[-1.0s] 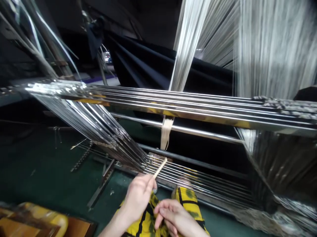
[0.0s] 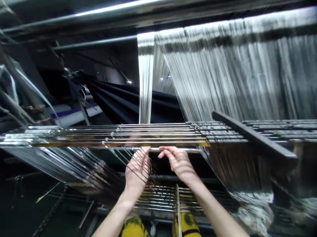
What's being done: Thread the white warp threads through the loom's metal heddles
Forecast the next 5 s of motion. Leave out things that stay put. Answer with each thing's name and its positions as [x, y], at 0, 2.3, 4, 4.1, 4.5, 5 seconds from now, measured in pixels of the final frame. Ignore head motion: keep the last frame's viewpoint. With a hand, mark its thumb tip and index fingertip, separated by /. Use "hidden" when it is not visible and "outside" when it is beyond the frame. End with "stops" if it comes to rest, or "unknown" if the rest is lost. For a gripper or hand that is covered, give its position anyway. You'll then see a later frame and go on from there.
few white warp threads: hidden [159, 154] [163, 166] [162, 164] [160, 158] [161, 159]
right hand: [160, 150]/[154, 150] [164, 167]/[158, 166] [178, 208]/[172, 213] unknown

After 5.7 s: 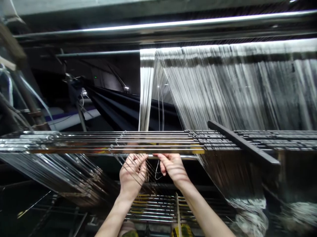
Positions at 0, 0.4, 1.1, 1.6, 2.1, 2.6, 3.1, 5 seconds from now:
small set of metal heddles: [130, 166] [132, 166] [131, 170] [125, 171] [130, 167] [132, 165] [129, 166] [146, 165]
few white warp threads: [158, 166] [158, 166] [160, 165] [162, 168] [163, 170] [162, 170] [168, 171] [170, 172]
left hand: [145, 161]/[149, 155] [144, 160]/[146, 153] [153, 166]/[149, 153] [155, 188]/[154, 189] [154, 199]/[152, 198] [151, 197]/[152, 203] [148, 200]/[150, 197] unknown
right hand: [156, 152]/[153, 159] [158, 153]/[159, 162] [159, 153]/[157, 162] [171, 177]/[164, 175] [166, 190]/[157, 189] [165, 195]/[156, 192] [169, 186]/[162, 186] [185, 202]/[178, 216]

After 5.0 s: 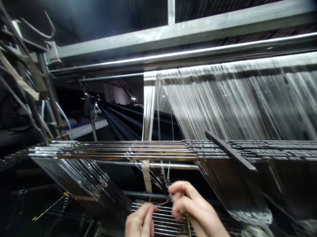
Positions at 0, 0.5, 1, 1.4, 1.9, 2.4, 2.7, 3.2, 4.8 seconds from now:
flat wooden stick: [189, 226] [190, 231] outside [122, 217] [176, 226] stops
small set of metal heddles: [149, 174] [155, 177] [166, 170] hidden hidden hidden hidden hidden hidden
few white warp threads: [165, 176] [167, 183] [168, 187] [196, 215] [205, 195] stops
few white warp threads: hidden hidden hidden hidden hidden [155, 157] [152, 160] [157, 161] [156, 174]

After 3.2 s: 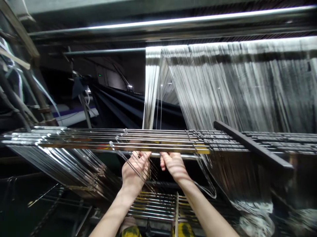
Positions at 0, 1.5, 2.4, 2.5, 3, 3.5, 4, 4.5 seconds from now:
few white warp threads: [158, 150] [157, 163] [159, 162] [158, 162] [159, 161] [159, 163] [159, 166] [156, 163]
right hand: [157, 150]/[160, 162] [164, 171]/[160, 172] [163, 178]/[159, 178] [162, 178]/[159, 178] [163, 183]/[159, 183] unknown

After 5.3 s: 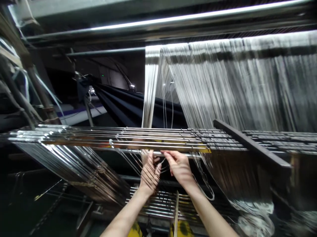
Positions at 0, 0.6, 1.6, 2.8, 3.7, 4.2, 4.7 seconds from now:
flat wooden stick: [176, 214] [176, 214] [176, 214] [181, 214] [122, 202] [179, 216] [179, 216]
small set of metal heddles: [134, 163] [128, 163] [132, 165] [146, 159] hidden hidden hidden
few white warp threads: [164, 161] [169, 169] [165, 170] hidden [195, 205] [212, 189] [212, 189]
left hand: [158, 164]/[152, 151] [153, 194]/[150, 198] [156, 205]/[156, 199] [179, 225]/outside [120, 216]/[121, 232] unknown
right hand: [166, 153]/[163, 153] [160, 184]/[156, 184] [160, 192]/[157, 191] unknown

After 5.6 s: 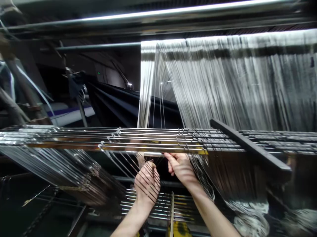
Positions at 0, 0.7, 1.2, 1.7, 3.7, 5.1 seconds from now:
few white warp threads: [158, 157] [157, 160] [161, 161] [152, 163] hidden [162, 163]
left hand: [155, 167]/[156, 164] [160, 169]/[160, 171] [163, 171]/[162, 174] [150, 183]/[146, 183] [146, 156]/[147, 153] [157, 173]/[154, 172]
right hand: [164, 153]/[163, 163] [163, 154]/[159, 153] [163, 154]/[158, 153] [157, 172]/[153, 173] unknown

